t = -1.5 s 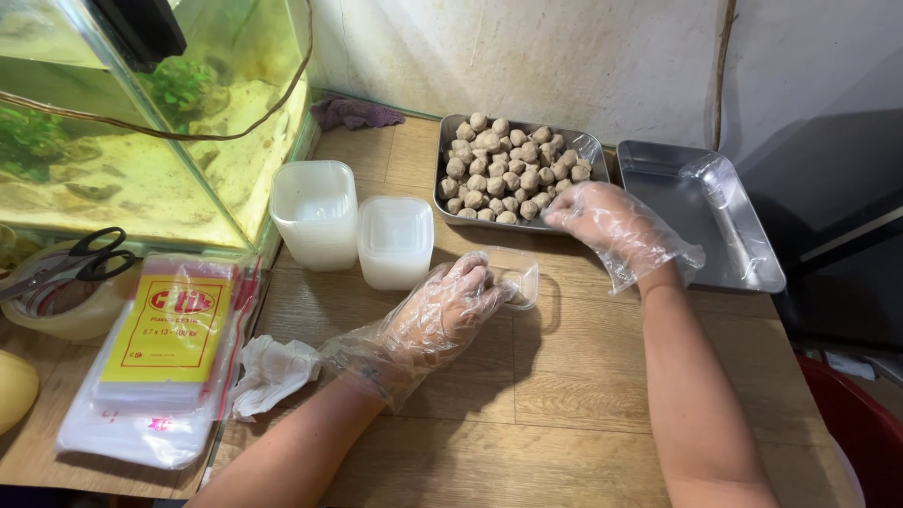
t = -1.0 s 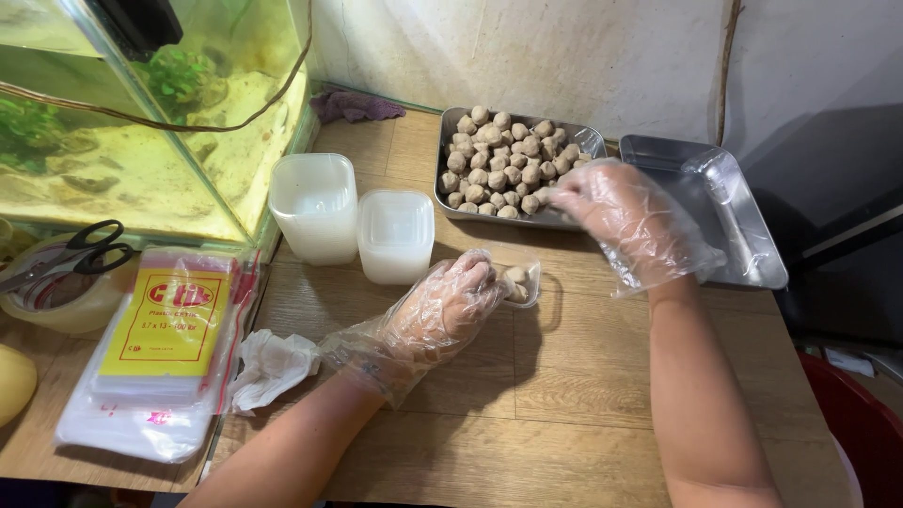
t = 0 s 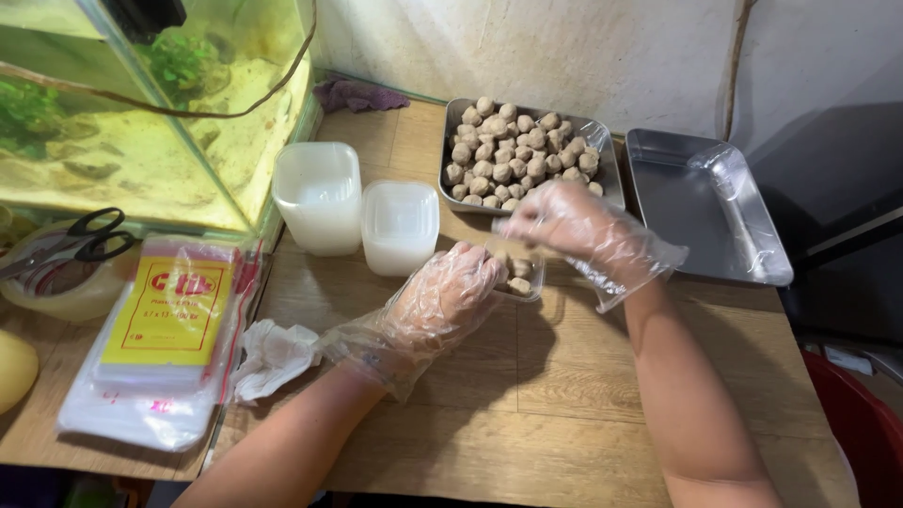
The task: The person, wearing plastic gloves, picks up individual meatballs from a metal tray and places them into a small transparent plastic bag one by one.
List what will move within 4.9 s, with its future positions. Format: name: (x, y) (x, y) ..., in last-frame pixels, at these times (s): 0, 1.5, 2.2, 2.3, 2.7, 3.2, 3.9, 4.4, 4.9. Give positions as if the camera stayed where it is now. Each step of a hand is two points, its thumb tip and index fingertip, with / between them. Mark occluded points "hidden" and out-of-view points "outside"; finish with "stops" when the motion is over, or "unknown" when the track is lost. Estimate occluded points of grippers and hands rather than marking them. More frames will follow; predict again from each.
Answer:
small clear plastic container: (516, 274) (513, 278) (506, 274) (507, 273) (616, 315) (867, 450) hidden hidden hidden
small clear plastic container: hidden hidden hidden hidden hidden hidden (325, 180) (320, 179) (516, 238)
clear plastic lid: (399, 212) (509, 229) (506, 266) (507, 265) (617, 308) (869, 445) hidden hidden hidden
left hand: (496, 303)/(492, 278) (543, 268)/(515, 189) (496, 266)/(496, 240) (503, 269)/(502, 245) (623, 316)/(611, 311) (647, 270)/(619, 282) (300, 229)/(330, 203) (319, 194)/(267, 215) (488, 273)/(534, 255)
right hand: (506, 239)/(518, 249) (500, 288)/(485, 187) (504, 295)/(491, 245) (508, 300)/(498, 259) (552, 196)/(567, 153) (637, 174)/(640, 151) (528, 186)/(556, 218) (523, 188)/(560, 225) (532, 195)/(545, 199)

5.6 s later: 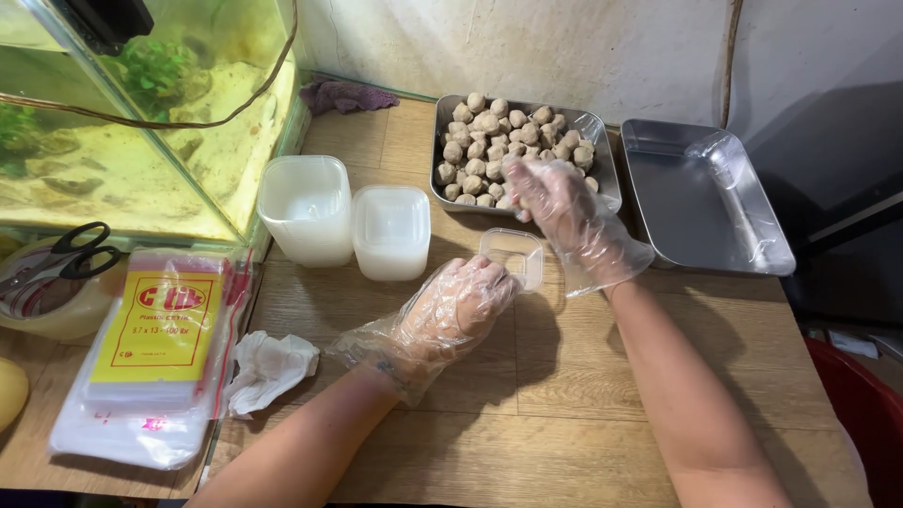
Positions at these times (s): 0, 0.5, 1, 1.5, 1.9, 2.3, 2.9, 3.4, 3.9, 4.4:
left hand: (497, 295)/(503, 294) (501, 289)/(506, 277) (498, 294)/(499, 269) (495, 292)/(501, 260) (493, 291)/(498, 261) (495, 288)/(513, 255) (494, 289)/(512, 277) (517, 296)/(515, 243) (506, 294)/(509, 250) (516, 291)/(505, 241)
right hand: (507, 161)/(507, 206) (523, 167)/(539, 197) (496, 189)/(505, 197) (519, 168)/(529, 184) (526, 178)/(532, 193) (534, 197)/(548, 185) (519, 190)/(522, 203) (553, 196)/(566, 189) (541, 193)/(554, 180) (512, 191)/(521, 190)

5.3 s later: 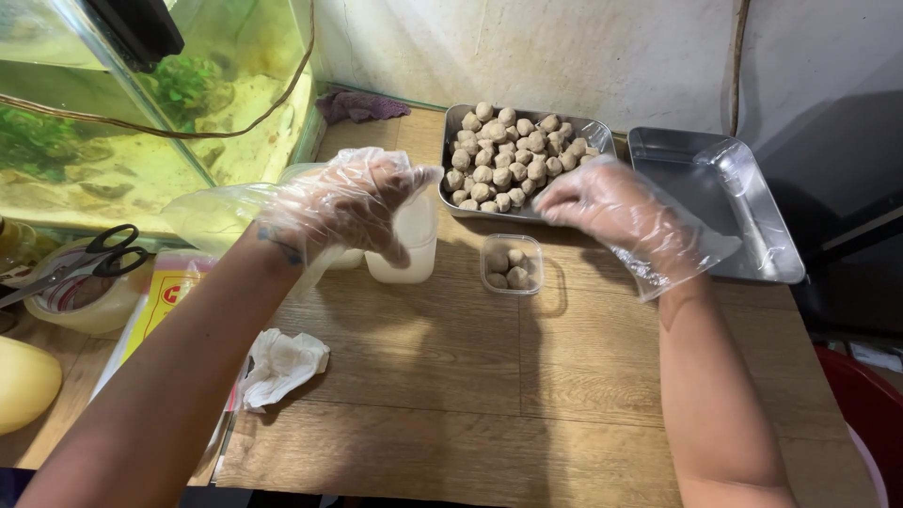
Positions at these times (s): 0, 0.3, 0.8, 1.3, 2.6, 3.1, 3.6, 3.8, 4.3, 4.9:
small clear plastic container: hidden hidden hidden hidden (324, 196) (324, 196) (321, 190) (402, 147) (527, 270) (527, 271)
clear plastic lid: (401, 219) (482, 213) (513, 233) (513, 268) hidden hidden hidden hidden hidden hidden
left hand: (411, 264)/(434, 170) (518, 277)/(499, 162) (556, 273)/(501, 189) (487, 280)/(473, 254) (429, 223)/(411, 232) (314, 227)/(291, 241) (278, 198)/(286, 161) (338, 170)/(382, 145) (512, 315)/(529, 298) (518, 308)/(520, 294)
right hand: (542, 213)/(538, 212) (512, 246)/(506, 231) (520, 286)/(492, 192) (481, 274)/(472, 197) (603, 145)/(612, 165) (539, 190)/(577, 226) (534, 197)/(580, 219) (531, 199)/(564, 211) (572, 153)/(576, 160) (519, 191)/(523, 190)

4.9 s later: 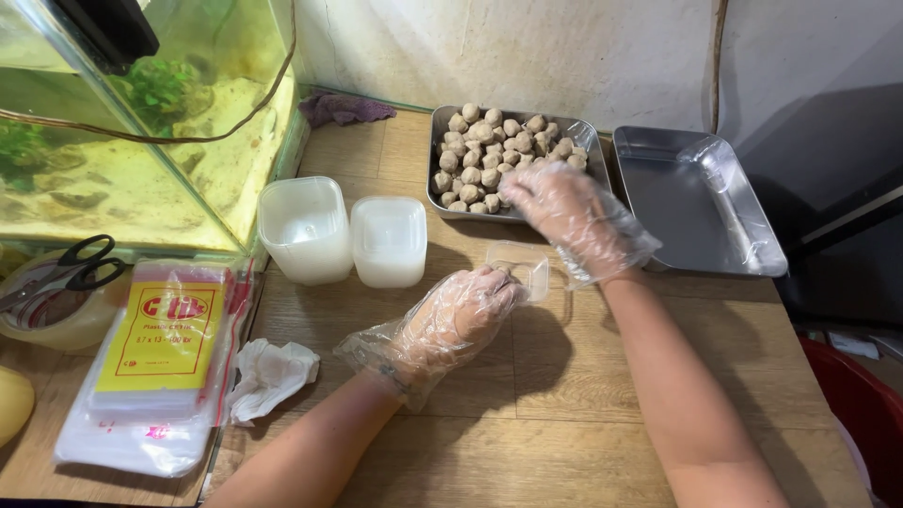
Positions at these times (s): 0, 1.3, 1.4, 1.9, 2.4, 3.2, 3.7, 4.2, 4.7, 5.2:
clear plastic lid: (388, 227) (388, 227) (388, 227) (388, 227) (388, 227) (388, 227) (388, 227) (388, 229) (389, 230) (506, 173)
left hand: (508, 308)/(510, 294) (509, 302)/(502, 276) (514, 306)/(508, 259) (504, 297)/(517, 272) (510, 304)/(511, 278) (502, 299)/(512, 269) (513, 301)/(509, 260) (462, 269)/(467, 174) (412, 265)/(428, 173) (544, 234)/(519, 126)
right hand: (506, 191)/(510, 190) (532, 189)/(557, 211) (531, 202)/(552, 222) (522, 172)/(534, 200) (517, 196)/(534, 222) (555, 201)/(559, 177) (533, 201)/(542, 197) (533, 183)/(540, 193) (554, 167)/(558, 184) (495, 239)/(501, 107)

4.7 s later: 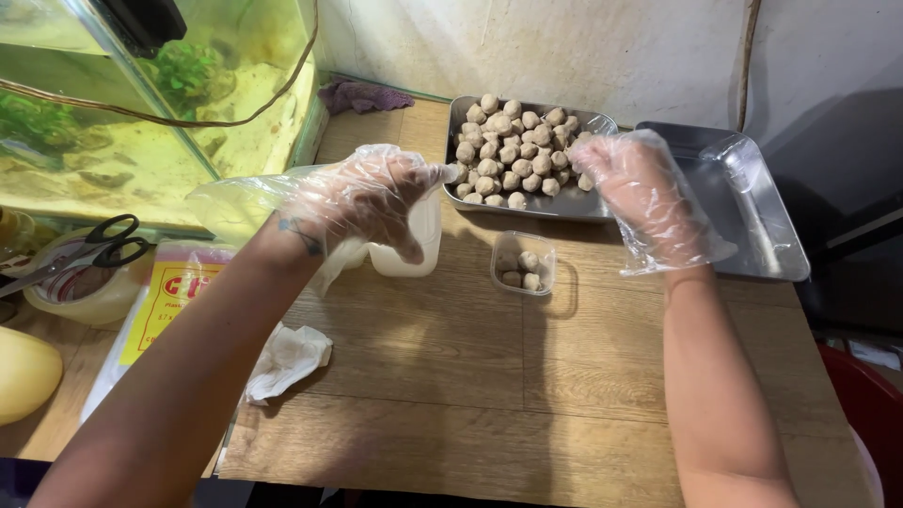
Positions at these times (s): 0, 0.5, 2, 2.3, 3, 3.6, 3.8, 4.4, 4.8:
small clear plastic container: (523, 265) (523, 265) (900, 438) hidden hidden hidden hidden hidden hidden
small clear plastic container: hidden hidden (322, 198) (322, 198) (322, 198) (438, 163) (540, 244) (518, 260) (520, 267)
clear plastic lid: (404, 219) (525, 164) outside hidden hidden hidden hidden hidden hidden
meatball: hidden hidden hidden hidden hidden hidden (564, 184) (540, 228) (523, 264)
left hand: (426, 254)/(444, 162) (562, 226)/(540, 116) (694, 351)/(701, 349) (557, 243)/(520, 250) (339, 249)/(285, 269) (371, 195)/(387, 164) (462, 268)/(477, 244) (508, 293)/(514, 285) (517, 297)/(512, 283)
right hand: (573, 159)/(575, 177) (512, 230)/(521, 97) (676, 234)/(658, 190) (650, 117)/(644, 127) (535, 178)/(542, 181) (530, 191)/(554, 199) (539, 190)/(561, 181) (529, 174)/(540, 207) (527, 180)/(533, 190)

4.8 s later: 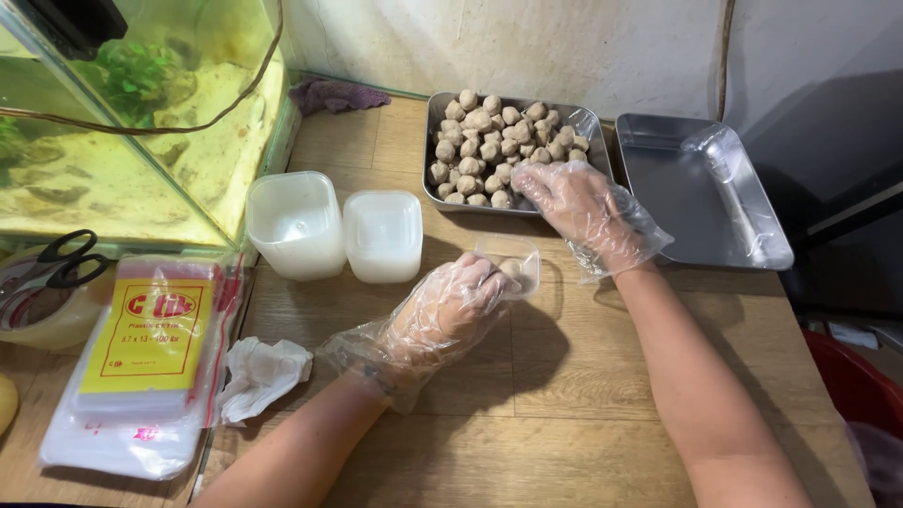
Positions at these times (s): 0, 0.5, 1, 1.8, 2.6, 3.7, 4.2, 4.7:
left hand: (506, 302)/(500, 288) (495, 298)/(488, 271) (498, 293)/(487, 280) (500, 297)/(509, 253) (503, 293)/(505, 280) (499, 295)/(502, 263) (512, 299)/(515, 241) (414, 268)/(427, 179)
right hand: (512, 182)/(519, 191) (515, 186)/(535, 209) (504, 186)/(526, 227) (491, 192)/(517, 213) (505, 168)/(506, 183) (487, 183)/(510, 227) (526, 177)/(541, 190) (534, 155)/(533, 155)

